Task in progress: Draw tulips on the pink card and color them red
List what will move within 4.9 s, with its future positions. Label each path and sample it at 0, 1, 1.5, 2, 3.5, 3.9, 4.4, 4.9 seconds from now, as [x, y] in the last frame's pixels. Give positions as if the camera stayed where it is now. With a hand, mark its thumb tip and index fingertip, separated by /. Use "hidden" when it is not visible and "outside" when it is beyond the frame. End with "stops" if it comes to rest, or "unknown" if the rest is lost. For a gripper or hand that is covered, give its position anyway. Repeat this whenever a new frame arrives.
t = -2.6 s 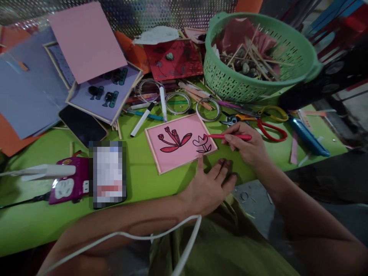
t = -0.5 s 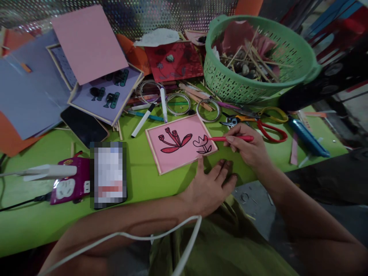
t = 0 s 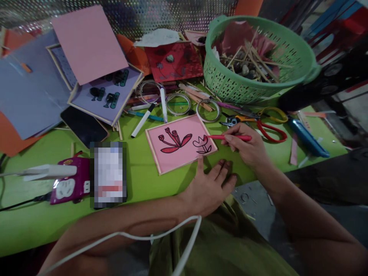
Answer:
left hand: [223, 187]/[233, 175] [229, 191]/[238, 185] [228, 194]/[238, 185] [226, 184]/[233, 176] [223, 186]/[234, 175] [225, 186]/[234, 175] [226, 187]/[236, 178] [226, 189]/[236, 180]

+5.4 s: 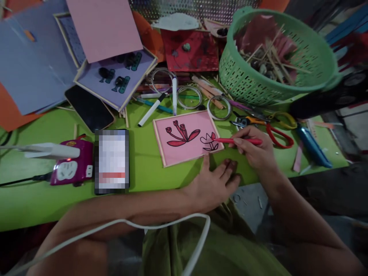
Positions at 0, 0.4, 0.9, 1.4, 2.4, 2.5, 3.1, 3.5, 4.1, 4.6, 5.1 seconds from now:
right hand: [231, 138]/[233, 141] [231, 138]/[232, 140] [232, 137]/[234, 142] [233, 136]/[235, 140] [231, 138]/[234, 141] [232, 138]/[234, 141] [231, 139]/[234, 142] [230, 138]/[233, 142] [230, 137]/[231, 140] [227, 138]/[226, 138] [228, 137]/[227, 138]

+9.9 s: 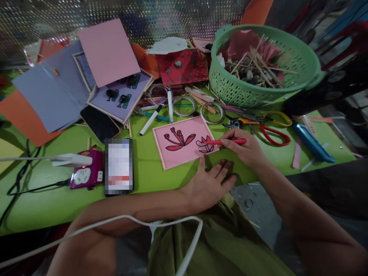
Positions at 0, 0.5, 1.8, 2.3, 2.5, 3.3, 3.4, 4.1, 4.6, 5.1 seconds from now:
pink framed card with tulips: [186, 143] [186, 143] [188, 139] hidden hidden [190, 140] [191, 138] [185, 132] [191, 133] [192, 133]
red marker: [226, 142] [226, 141] [242, 143] [234, 147] [232, 146] [244, 147] [247, 145] [247, 139] [239, 148] [237, 149]
left hand: [223, 184]/[233, 176] [222, 184]/[233, 175] [169, 133]/[167, 129] unknown
right hand: [220, 140]/[221, 143] [220, 140]/[222, 143] [232, 144]/[221, 137] [224, 149]/[216, 144] [222, 149]/[216, 146] [226, 151]/[230, 143] [227, 148]/[232, 141] [246, 150]/[244, 136] [236, 152]/[233, 148] [236, 152]/[232, 150]

